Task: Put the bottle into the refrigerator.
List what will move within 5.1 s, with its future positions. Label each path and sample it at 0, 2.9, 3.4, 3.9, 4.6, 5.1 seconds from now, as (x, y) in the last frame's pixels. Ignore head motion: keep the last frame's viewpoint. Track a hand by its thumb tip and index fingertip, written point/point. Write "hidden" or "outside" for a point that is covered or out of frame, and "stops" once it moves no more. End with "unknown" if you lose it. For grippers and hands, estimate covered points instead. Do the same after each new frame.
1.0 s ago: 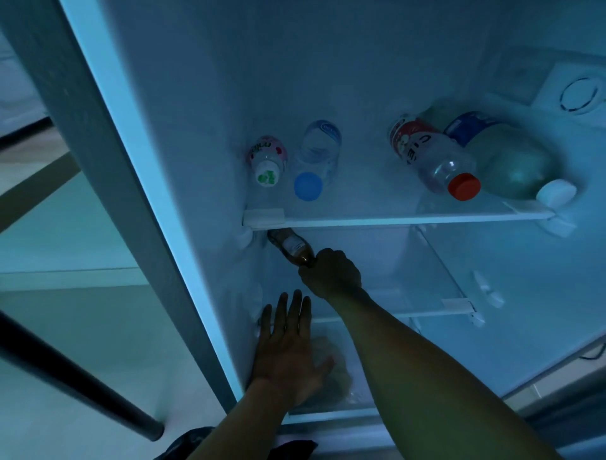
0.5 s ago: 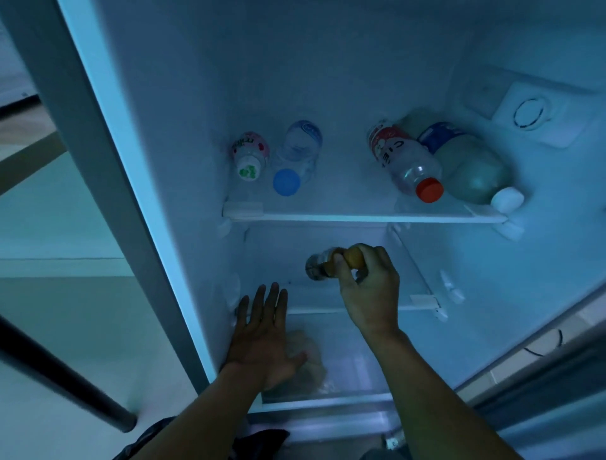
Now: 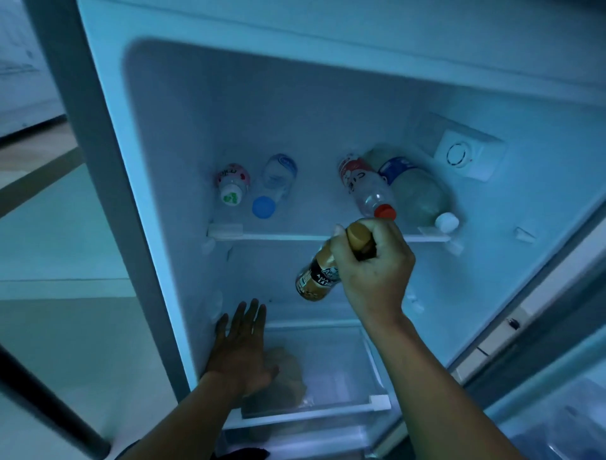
small brown bottle with gold cap: (328, 266) (329, 168) stops
left hand: (282, 357)/(263, 297) (281, 320)/(268, 271) (269, 283)/(245, 223) (275, 309)/(250, 235) (314, 370)/(304, 299) (319, 383)/(314, 315)
right hand: (342, 229)/(354, 244) (314, 210)/(332, 204) (330, 266)/(343, 224) (408, 368)/(408, 341) outside outside

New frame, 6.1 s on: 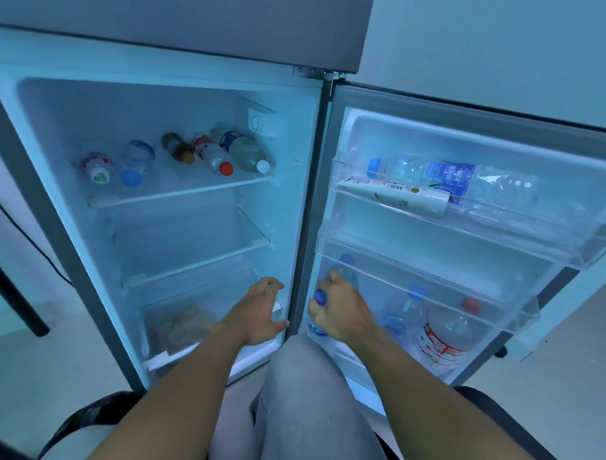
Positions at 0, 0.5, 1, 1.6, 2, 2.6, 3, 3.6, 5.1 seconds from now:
small water bottle with dark blue cap: (319, 321) (258, 266) (222, 216) (195, 178) (184, 168) (168, 162) (171, 162) (158, 164) (158, 161)
left hand: (288, 321)/(283, 285) (268, 302)/(247, 271) (221, 236)/(208, 204) (183, 193)/(181, 152) (157, 201)/(151, 183) (155, 222)/(122, 192) (169, 227)/(124, 188) (169, 226)/(122, 188) (211, 251)/(198, 236)
right hand: (315, 297)/(324, 306) (261, 240)/(265, 248) (232, 197)/(239, 197) (208, 179)/(219, 178) (195, 183)/(200, 168) (180, 183)/(186, 159) (182, 212)/(195, 177) (180, 219)/(170, 172) (265, 244)/(257, 236)

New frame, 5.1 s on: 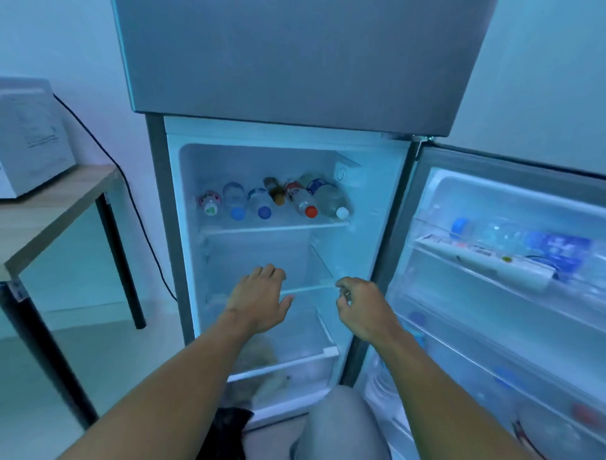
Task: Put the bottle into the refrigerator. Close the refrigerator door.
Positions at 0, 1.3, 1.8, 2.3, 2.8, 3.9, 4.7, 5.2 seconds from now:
large water bottle with light blue cap: (485, 400) (480, 436) (454, 414) (450, 410) outside outside hidden hidden
grey lower refrigerator door: (497, 308) (497, 308) (497, 308) (497, 308) (497, 308) (575, 441) outside outside
left hand: (293, 293)/(283, 275) (417, 387)/(433, 339) (409, 386)/(433, 343) (404, 391)/(432, 346) (431, 378)/(441, 359) outside/(535, 449) outside outside/(338, 452)
right hand: (343, 297)/(336, 287) (471, 404)/(503, 393) (451, 382)/(478, 378) (450, 384)/(474, 367) (531, 436)/(519, 414) outside outside outside/(391, 414)

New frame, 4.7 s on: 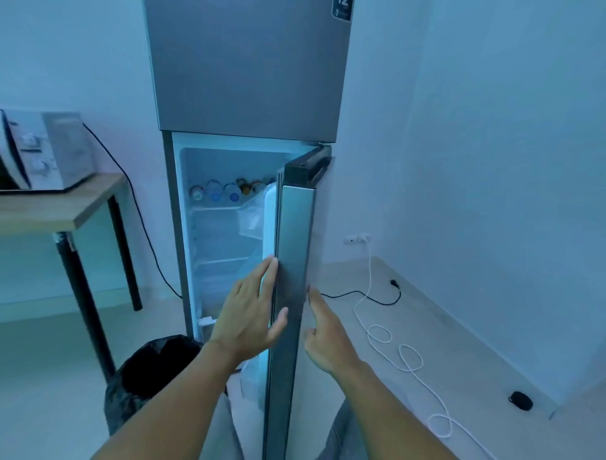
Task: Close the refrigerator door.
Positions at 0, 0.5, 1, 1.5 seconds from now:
grey lower refrigerator door: (292, 304) (273, 281) (247, 272) (235, 241)
left hand: (286, 310)/(271, 262) (236, 286)/(242, 238) (210, 254)/(216, 210) (191, 235)/(200, 195)
right hand: (315, 331)/(304, 286) (274, 290)/(277, 252) (252, 247)/(260, 216) (245, 224)/(259, 192)

